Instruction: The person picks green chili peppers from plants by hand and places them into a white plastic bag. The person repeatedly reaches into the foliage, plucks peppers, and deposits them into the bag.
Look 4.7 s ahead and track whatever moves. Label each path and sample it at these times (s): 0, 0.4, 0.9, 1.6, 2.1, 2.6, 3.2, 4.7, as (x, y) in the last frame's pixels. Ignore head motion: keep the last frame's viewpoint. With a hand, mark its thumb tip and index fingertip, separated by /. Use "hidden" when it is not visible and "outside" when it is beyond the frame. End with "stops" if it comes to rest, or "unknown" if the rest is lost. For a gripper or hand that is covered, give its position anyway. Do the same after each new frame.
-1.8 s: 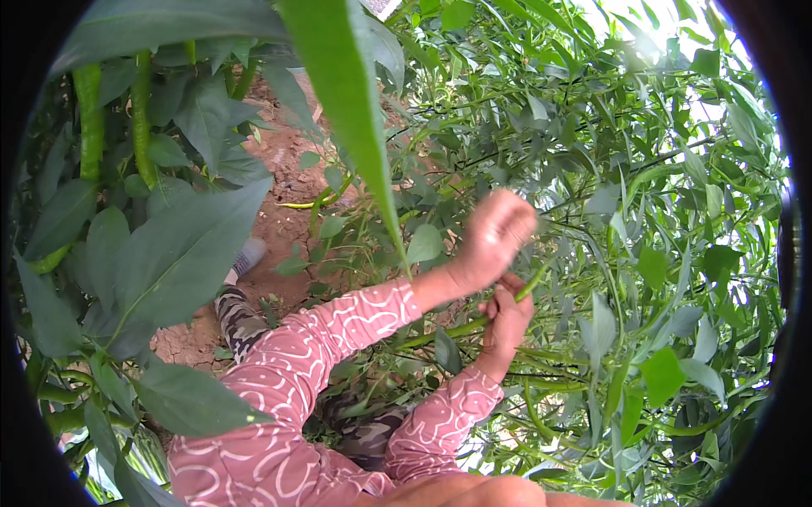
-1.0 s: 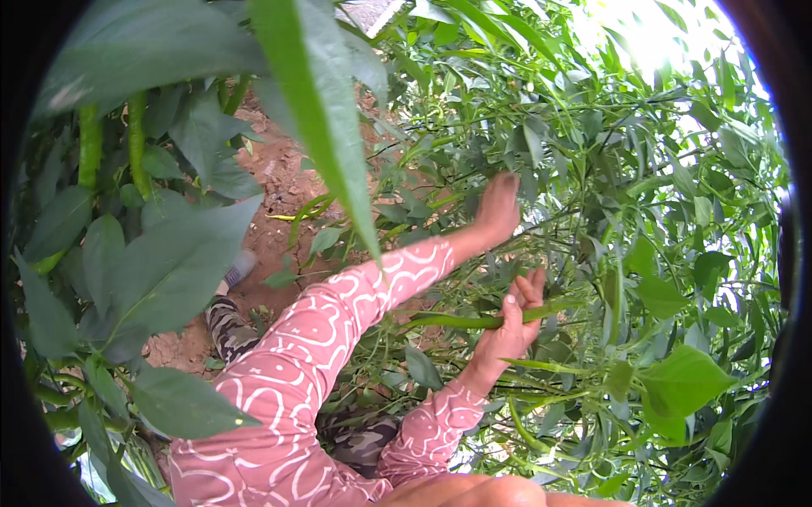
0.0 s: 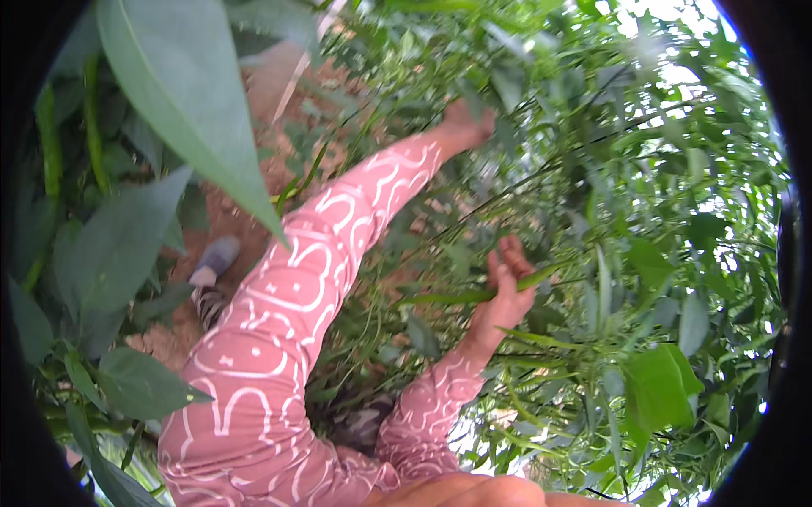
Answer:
green chili pepper: hidden (422, 137) (521, 260) (514, 264) (516, 262) (523, 270) (521, 269) hidden
long green chili pepper: hidden hidden hidden hidden (427, 247) (492, 286) (490, 288) (494, 302)
left hand: (489, 122)/(485, 119) (432, 97)/(429, 82) (493, 187)/(496, 192) (468, 134)/(465, 133) (488, 172)/(486, 163) (381, 194)/(387, 185) (426, 176)/(417, 174) (420, 165)/(414, 162)
right hand: (504, 266)/(508, 256) (505, 271)/(509, 261) (500, 262)/(500, 257) (495, 262)/(494, 257) (497, 261)/(494, 254) (508, 263)/(506, 254) (504, 265)/(503, 256) (502, 276)/(508, 283)

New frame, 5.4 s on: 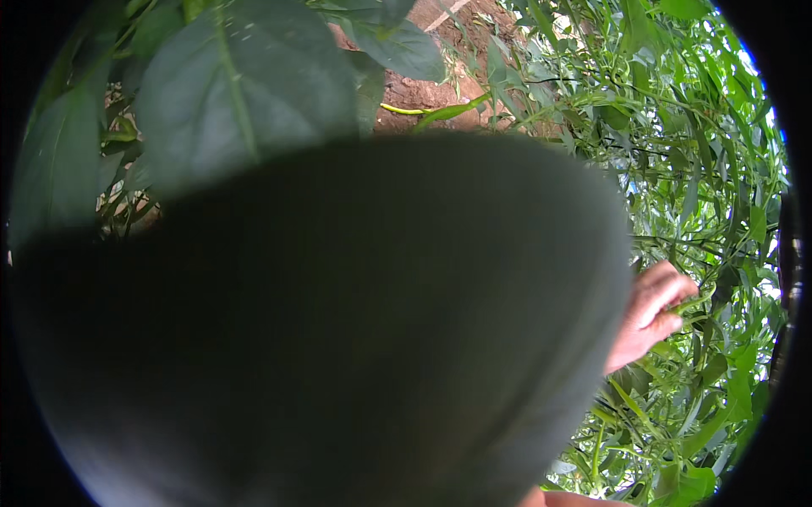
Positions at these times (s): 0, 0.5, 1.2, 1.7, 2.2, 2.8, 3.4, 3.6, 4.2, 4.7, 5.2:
bunch of green chili peppers: (598, 322) (598, 325) (597, 331) (595, 329) (590, 352) (580, 362) (565, 373) (578, 353) (578, 350) (577, 357) (578, 361)
left hand: (673, 318)/(687, 295) (548, 139)/(544, 139) (500, 126)/(501, 123) (494, 141)/(493, 142) (529, 152)/(530, 150) (649, 194)/(644, 188) (678, 375)/(681, 361) (575, 240)/(578, 234) (485, 222)/(485, 224) (508, 203)/(509, 190) (539, 251)/(532, 253)
right hand: (626, 315)/(636, 312) (620, 314)/(624, 312) (617, 312)/(617, 312) (612, 310)/(622, 309) (616, 333)/(618, 335) (606, 345)/(608, 342) (603, 361)/(612, 344) (609, 353)/(615, 336) (605, 343)/(609, 332) (603, 345)/(610, 331) (602, 351)/(610, 338)

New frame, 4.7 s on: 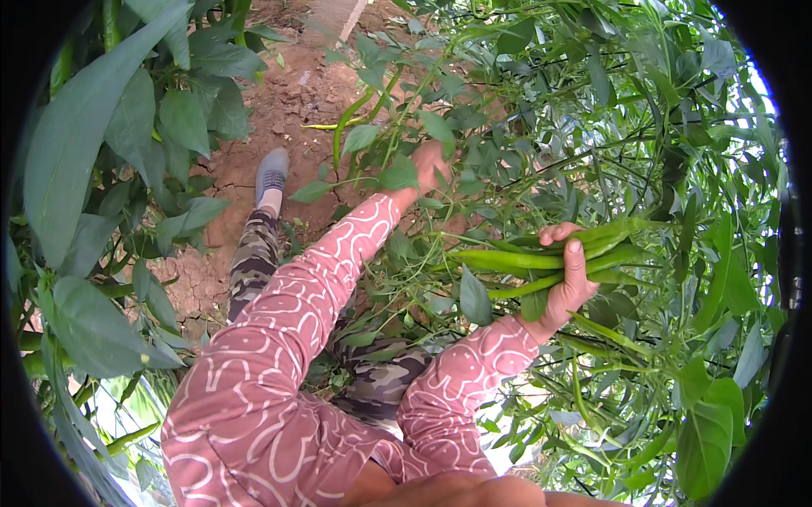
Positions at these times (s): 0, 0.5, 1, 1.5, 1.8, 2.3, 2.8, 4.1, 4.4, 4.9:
bunch of green chili peppers: (556, 264) (559, 268) (556, 271) (555, 271) (554, 273) (555, 275) (552, 278) (609, 274) (541, 296) (539, 300)
left hand: (454, 160)/(451, 149) (499, 195)/(494, 201) (454, 212)/(450, 206) (534, 136)/(531, 132) (508, 136)/(506, 136) (545, 123)/(557, 108) (495, 167)/(496, 162) (255, 286)/(250, 276) (344, 233)/(344, 222) (398, 211)/(402, 205)
right hand: (577, 239)/(581, 226) (579, 247)/(585, 233) (578, 249)/(579, 240) (575, 250)/(581, 238) (574, 252)/(593, 230) (573, 255)/(593, 233) (573, 255)/(577, 245) (582, 267)/(583, 254) (589, 295)/(594, 267) (581, 295)/(586, 269)

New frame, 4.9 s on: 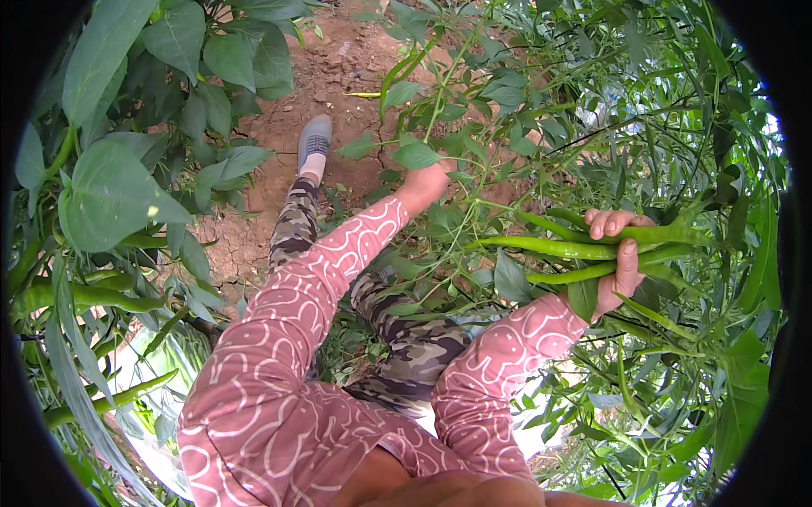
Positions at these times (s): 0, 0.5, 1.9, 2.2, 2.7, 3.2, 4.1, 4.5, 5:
bunch of green chili peppers: (594, 250) (597, 256) (478, 192) (498, 216) (518, 113) (221, 222) (163, 265) (154, 307) (154, 307)
left hand: (444, 173)/(449, 167) (462, 197)/(471, 199) (308, 278)/(309, 269) (377, 273)/(374, 261) (412, 187)/(399, 162) (262, 296)/(218, 256) (181, 270)/(156, 241) (204, 390)/(182, 373) (259, 425)/(256, 414)
right hand: (635, 245)/(638, 219) (632, 248)/(633, 226) (543, 138)/(521, 132) (496, 184)/(481, 170) (493, 113)/(482, 87) (191, 174)/(179, 142) (302, 229)/(294, 217) (273, 319)/(260, 306) (285, 371)/(274, 373)

